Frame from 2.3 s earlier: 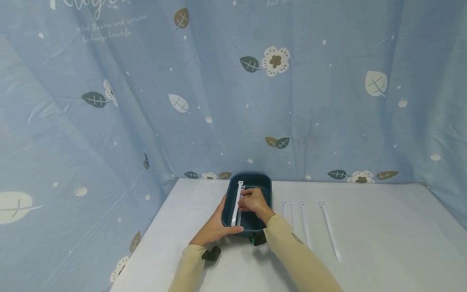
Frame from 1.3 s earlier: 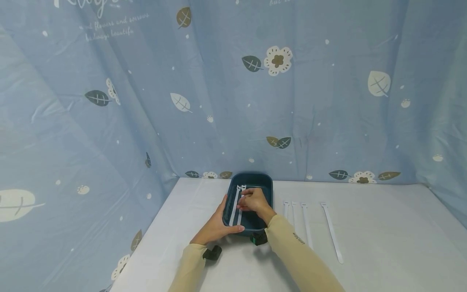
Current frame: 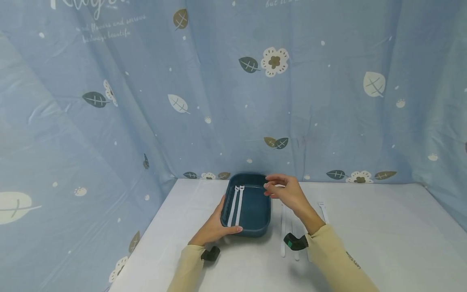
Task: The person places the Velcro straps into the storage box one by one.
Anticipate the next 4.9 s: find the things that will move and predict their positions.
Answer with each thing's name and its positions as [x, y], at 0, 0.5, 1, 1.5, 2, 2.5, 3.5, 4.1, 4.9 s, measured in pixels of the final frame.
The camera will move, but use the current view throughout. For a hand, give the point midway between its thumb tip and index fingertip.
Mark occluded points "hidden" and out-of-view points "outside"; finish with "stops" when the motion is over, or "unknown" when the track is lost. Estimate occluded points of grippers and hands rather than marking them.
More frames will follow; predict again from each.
white Velcro strap: [327, 221] [327, 221] [327, 221] [327, 221] [327, 221] [327, 221] [327, 221] [327, 221] [329, 230]
right hand: [265, 183] [294, 183] [322, 186] [333, 192] [339, 200] [337, 206] [332, 213] [330, 216] [329, 218]

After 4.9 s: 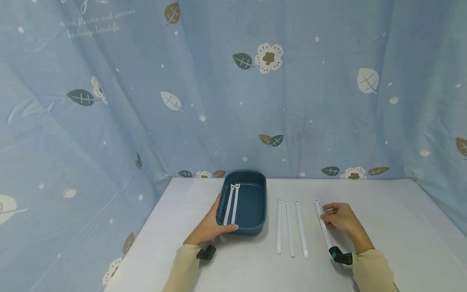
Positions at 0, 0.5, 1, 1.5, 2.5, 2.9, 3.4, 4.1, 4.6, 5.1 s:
white Velcro strap: [324, 228] [323, 227] [322, 224] [321, 221] [321, 218] [321, 218] [320, 217] [310, 210] [296, 202] [284, 197]
right hand: [324, 215] [323, 214] [323, 210] [323, 207] [323, 205] [323, 204] [322, 204] [312, 196] [298, 188] [286, 183]

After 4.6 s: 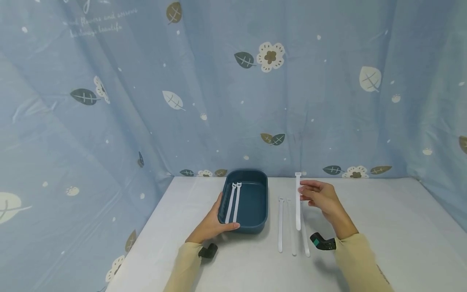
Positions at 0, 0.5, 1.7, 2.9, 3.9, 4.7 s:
white Velcro strap: [298, 201] [286, 196] [262, 187] [246, 191] [244, 195] [242, 198]
right hand: [300, 187] [287, 182] [264, 174] [247, 178] [244, 183] [243, 186]

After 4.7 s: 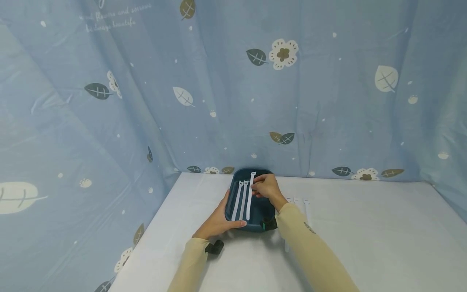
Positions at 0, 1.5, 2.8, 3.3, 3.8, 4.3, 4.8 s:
right hand: [251, 184] [250, 186] [255, 183] [262, 179] [277, 176] [296, 180] [309, 188]

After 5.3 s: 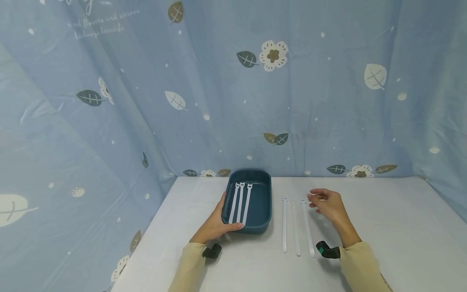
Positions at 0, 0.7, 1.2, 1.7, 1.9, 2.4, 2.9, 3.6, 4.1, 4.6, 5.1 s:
right hand: [309, 196] [312, 203] [310, 207] [308, 211] [307, 211] [307, 213] [307, 214] [307, 214] [307, 213] [308, 211] [309, 209]

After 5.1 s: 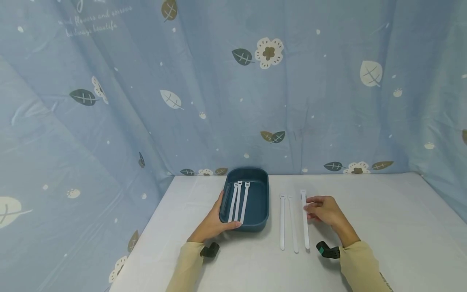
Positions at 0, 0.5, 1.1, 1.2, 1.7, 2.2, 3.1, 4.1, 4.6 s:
white Velcro strap: [306, 219] [306, 219] [304, 215] [304, 214] [296, 207] [289, 199] [279, 190] [270, 188] [267, 187]
right hand: [306, 207] [307, 206] [305, 202] [305, 201] [297, 193] [291, 185] [280, 177] [271, 175] [267, 174]

